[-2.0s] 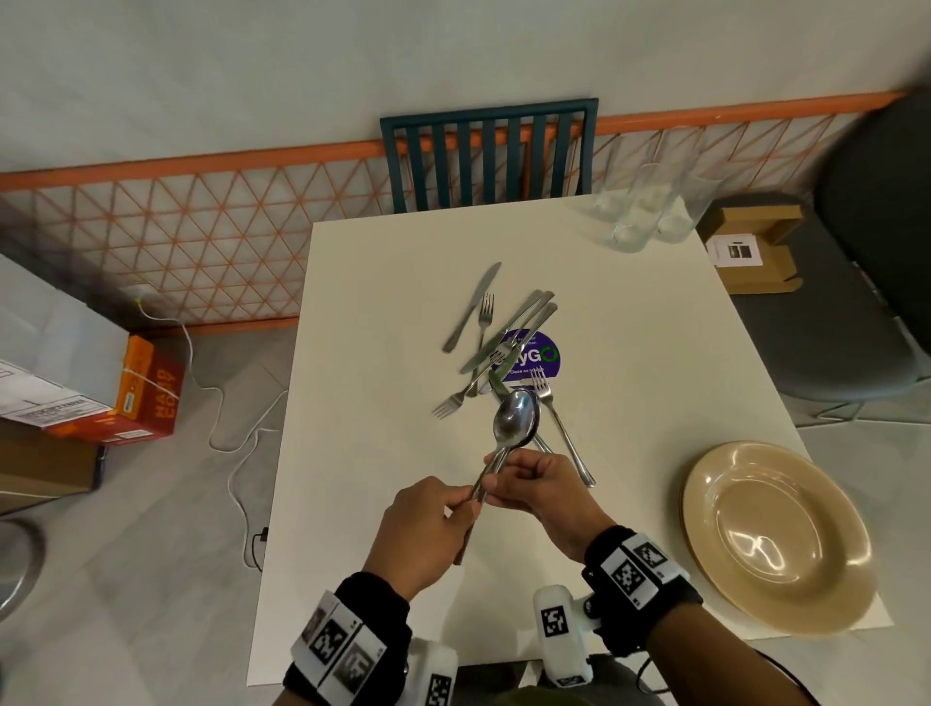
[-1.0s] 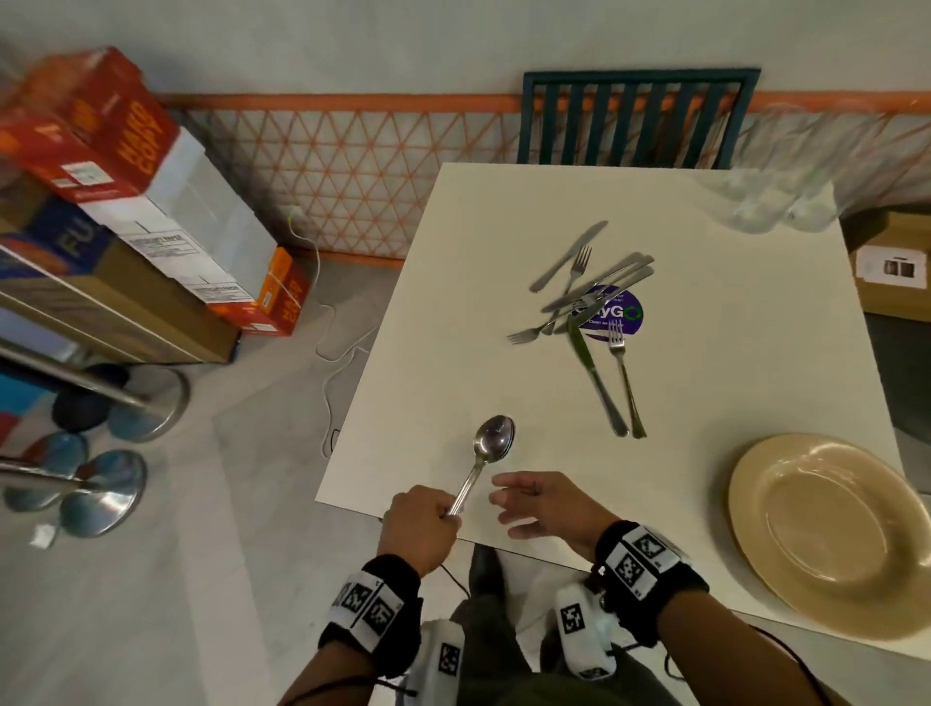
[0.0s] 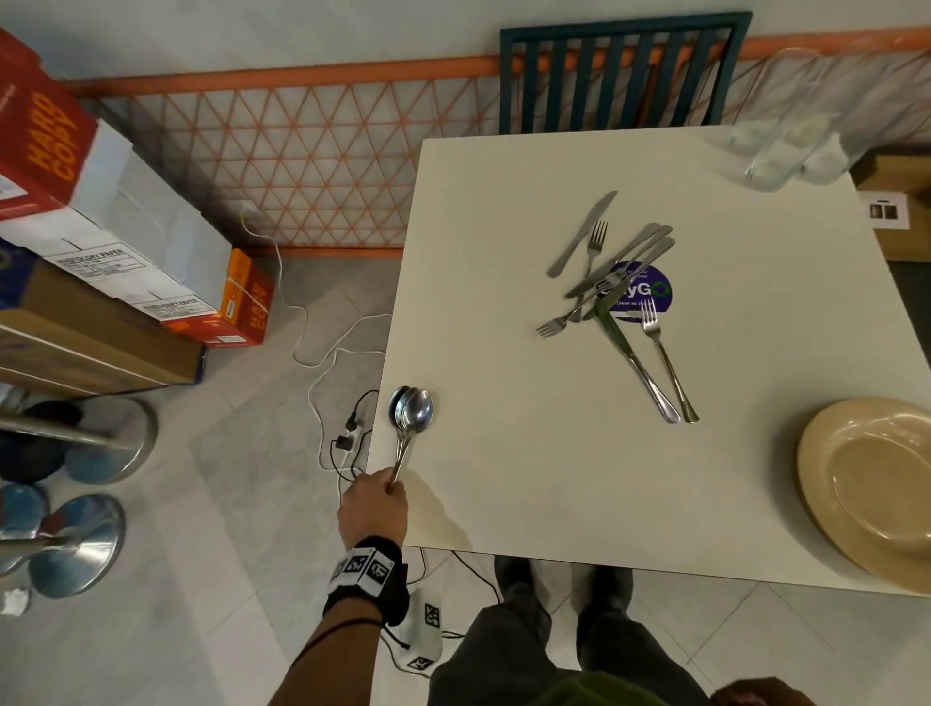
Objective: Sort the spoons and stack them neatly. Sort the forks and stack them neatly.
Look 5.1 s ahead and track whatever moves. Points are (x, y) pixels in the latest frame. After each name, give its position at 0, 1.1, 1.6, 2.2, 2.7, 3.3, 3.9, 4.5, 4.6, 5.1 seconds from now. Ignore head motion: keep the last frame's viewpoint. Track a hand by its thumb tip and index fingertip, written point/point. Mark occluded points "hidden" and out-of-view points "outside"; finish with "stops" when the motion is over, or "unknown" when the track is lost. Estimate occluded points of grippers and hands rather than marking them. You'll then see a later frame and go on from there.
steel fork: (668, 361) (668, 361) (668, 361) (668, 361) (668, 361) (669, 352) (672, 382) (619, 385) (618, 382) (654, 381)
steel fork: (579, 310) (579, 310) (579, 310) (579, 310) (579, 310) (571, 309) (562, 356) (611, 403) (608, 402) (635, 399)

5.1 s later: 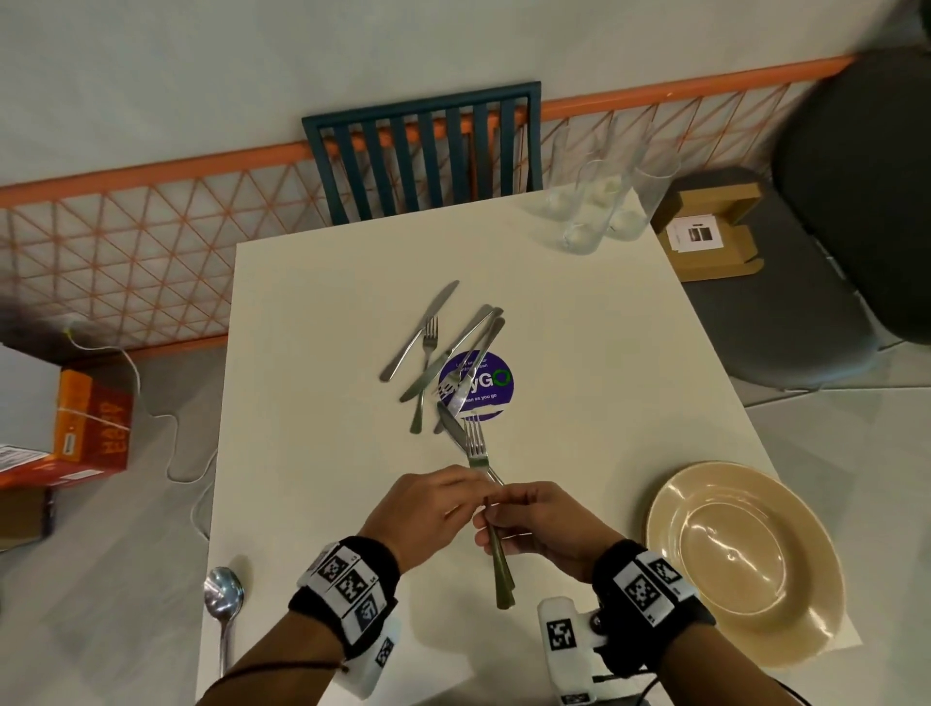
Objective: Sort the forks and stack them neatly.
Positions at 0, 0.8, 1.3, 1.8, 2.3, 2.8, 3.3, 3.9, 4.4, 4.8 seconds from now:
steel fork: (490, 512) (558, 477) (551, 464) (530, 497) (526, 482) (524, 472) (518, 467) (506, 469) (495, 493) (465, 518)
steel fork: (490, 512) (548, 490) (542, 475) (524, 502) (521, 485) (521, 480) (516, 477) (505, 476) (495, 495) (467, 516)
steel fork: (471, 354) (483, 334) (497, 354) (526, 484) (528, 480) (526, 468) (519, 462) (507, 466) (496, 492) (464, 518)
steel fork: (425, 371) (425, 371) (425, 371) (425, 371) (425, 371) (425, 371) (421, 351) (404, 401) (488, 495) (466, 517)
left hand: (478, 502)/(500, 486) (467, 350)/(468, 356) (475, 386)/(482, 369) (506, 475)/(524, 469) (509, 468)/(531, 459) (424, 353)/(429, 362) (428, 355)/(412, 355) (416, 379)/(413, 375) (486, 463)/(485, 462) (458, 486)/(461, 493)
right hand: (490, 518)/(475, 514) (565, 477)/(551, 469) (558, 463)/(543, 458) (533, 492)/(513, 492) (532, 485)/(509, 478) (528, 479)/(512, 472) (522, 472)/(509, 464) (510, 474)/(498, 471) (494, 501)/(480, 490) (462, 539)/(447, 519)

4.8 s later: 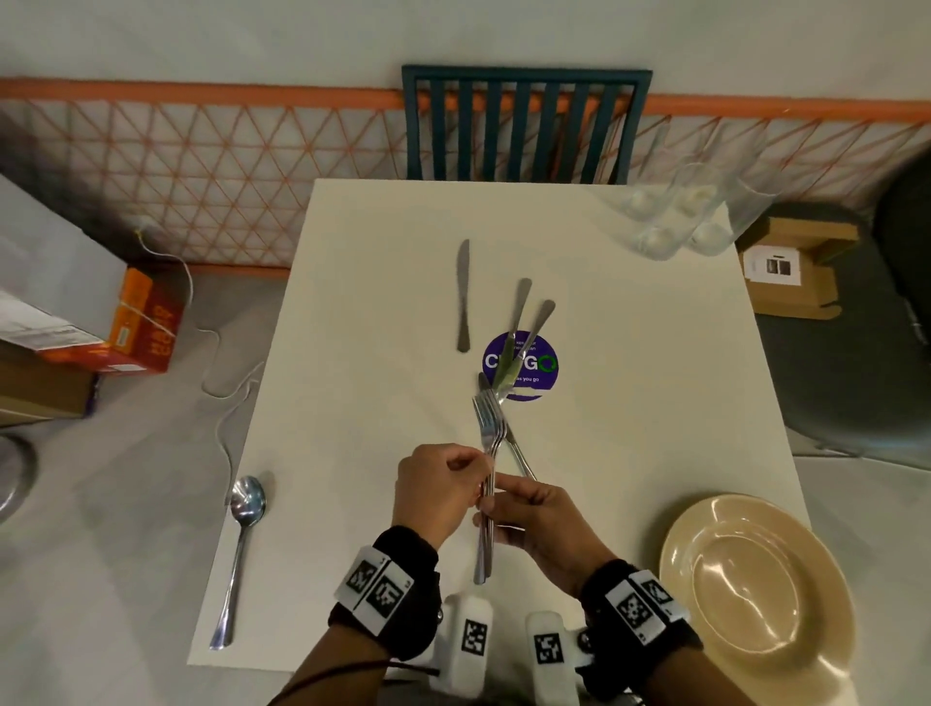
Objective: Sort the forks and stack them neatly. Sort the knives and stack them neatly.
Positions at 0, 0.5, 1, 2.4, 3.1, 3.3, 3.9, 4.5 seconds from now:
steel fork: (487, 488) (413, 514) (309, 545) hidden hidden (295, 543) stops
steel fork: (487, 488) (413, 514) (309, 545) hidden hidden (295, 543) stops
steel fork: (487, 488) (413, 514) (309, 545) hidden hidden (295, 543) stops
steel fork: (487, 488) (415, 513) (310, 544) hidden hidden (268, 547) stops
steel table knife: (463, 296) (463, 296) (463, 296) (450, 301) (413, 335) (408, 397) (358, 532) (351, 540)
steel table knife: (514, 444) (514, 444) (514, 444) (510, 438) (505, 442) (495, 455) (442, 506) (388, 540)
left hand: (492, 455)/(493, 462) (422, 502)/(425, 500) (315, 528)/(317, 542) (472, 315)/(463, 322) (431, 347)/(411, 352) (418, 417)/(400, 420) (355, 562)/(342, 563) (344, 557)/(337, 550)
right hand: (484, 506)/(473, 484) (415, 542)/(404, 530) (413, 538)/(411, 530) (533, 474)/(539, 461) (523, 463)/(522, 456) (514, 477)/(514, 475) (455, 541)/(460, 535) (381, 583)/(380, 573)

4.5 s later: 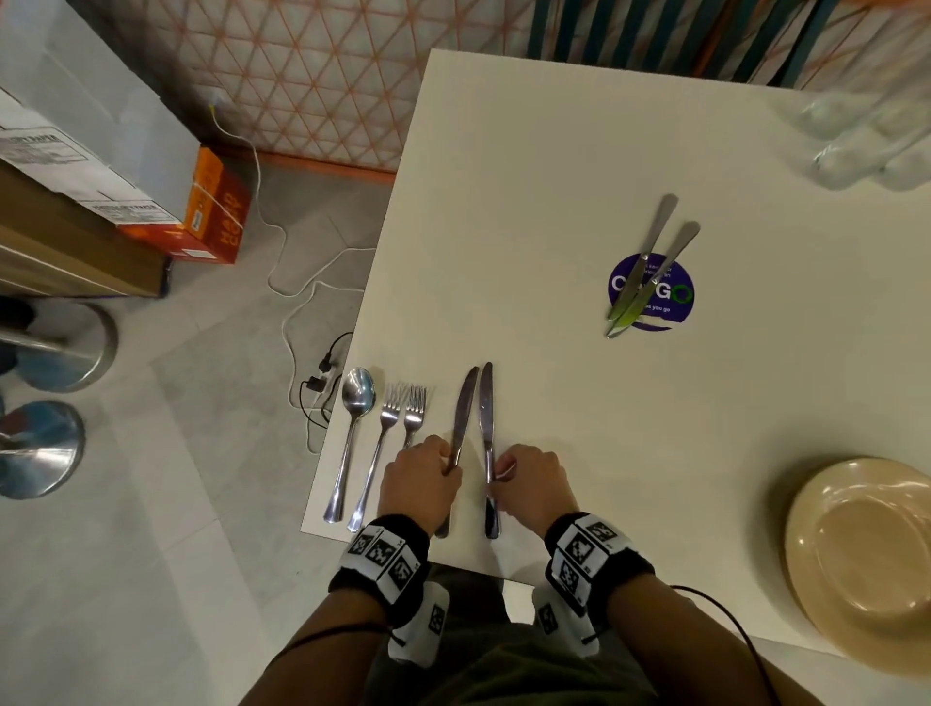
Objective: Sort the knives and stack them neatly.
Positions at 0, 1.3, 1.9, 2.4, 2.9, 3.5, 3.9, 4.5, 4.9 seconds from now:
steel table knife: (457, 444) (453, 481) (453, 481) (453, 481) (453, 481) (453, 481) (453, 481) (465, 435) (462, 445)
steel table knife: (643, 258) (643, 258) (657, 234) (548, 245) (554, 267) (537, 413) (504, 452) (485, 453) (485, 453)
steel table knife: (653, 280) (653, 280) (653, 280) (650, 283) (686, 307) (680, 397) (596, 450) (523, 471) (506, 469)
left hand: (457, 459)/(448, 451) (578, 317)/(571, 314) (661, 253)/(645, 247) (546, 236)/(556, 239) (569, 262)/(570, 249) (549, 413)/(549, 388) (514, 461)/(517, 433) (473, 461)/(473, 442) (461, 471)/(455, 452)
right hand: (492, 489)/(492, 479) (636, 425)/(634, 433) (744, 292)/(717, 286) (691, 275)/(666, 259) (714, 300)/(713, 295) (689, 414)/(692, 408) (599, 469)/(601, 456) (531, 498)/(530, 489) (517, 502)/(512, 489)

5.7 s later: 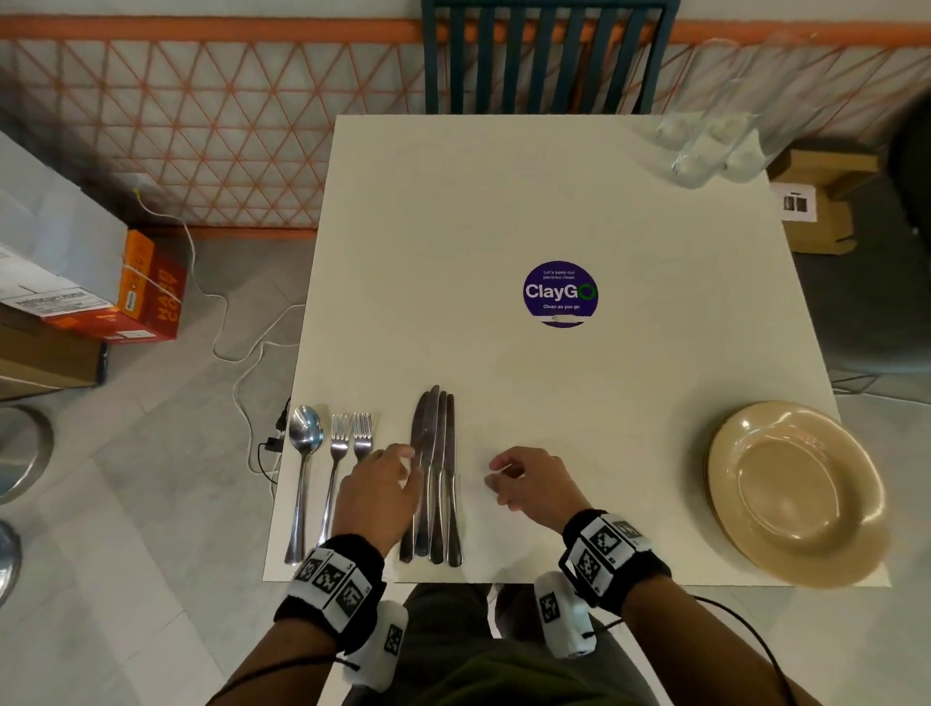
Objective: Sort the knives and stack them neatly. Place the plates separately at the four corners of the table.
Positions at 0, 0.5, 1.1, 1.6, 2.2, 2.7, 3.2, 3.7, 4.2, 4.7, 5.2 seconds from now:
tan plate: (796, 492) (796, 492) (803, 495) (775, 429) (656, 286) (562, 143) (550, 156) stops
tan plate: hidden hidden hidden hidden (708, 346) (643, 318) (621, 309) (606, 310) (459, 285) (385, 286) (382, 288)
tan plate: hidden hidden hidden hidden hidden hidden hidden hidden (591, 369) (566, 403) (571, 387)
left hand: (419, 463)/(416, 447) (599, 419)/(601, 406) (765, 479)/(732, 416) (729, 409)/(697, 354) (616, 231)/(601, 249) (528, 168)/(530, 160) (511, 176)/(516, 181) (549, 279)/(535, 262) (391, 300)/(387, 285) (330, 310)/(330, 296) (494, 336)/(479, 319)
right hand: (490, 476)/(492, 471) (688, 460)/(689, 450) (871, 537)/(907, 518) (887, 429)/(848, 422) (813, 304)/(753, 311) (743, 274)/(704, 284) (710, 262)/(676, 269) (689, 272)/(662, 276) (680, 315)/(636, 335) (650, 344)/(615, 364) (660, 343)/(630, 348)

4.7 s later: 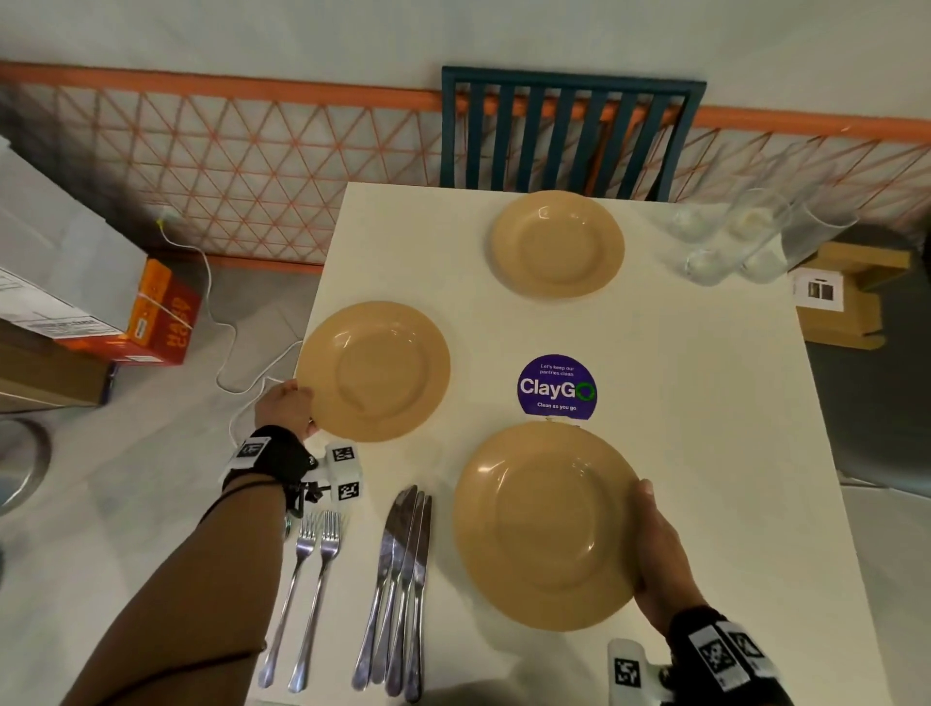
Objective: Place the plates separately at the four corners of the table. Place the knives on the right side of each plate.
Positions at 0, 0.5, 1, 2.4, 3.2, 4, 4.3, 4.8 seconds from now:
steel table knife: (380, 585) (380, 585) (380, 585) (380, 585) (380, 585) (370, 571) (424, 597) (638, 644)
tan plate: (550, 524) (555, 511) (701, 446) (751, 420) stops
tan plate: hidden hidden (706, 606) hidden (541, 619) stops
left hand: (310, 397)/(313, 380) (472, 459)/(460, 434) (612, 419)/(634, 408) unknown
right hand: (644, 479)/(606, 487) (654, 483)/(622, 477) (799, 593)/(762, 575) unknown

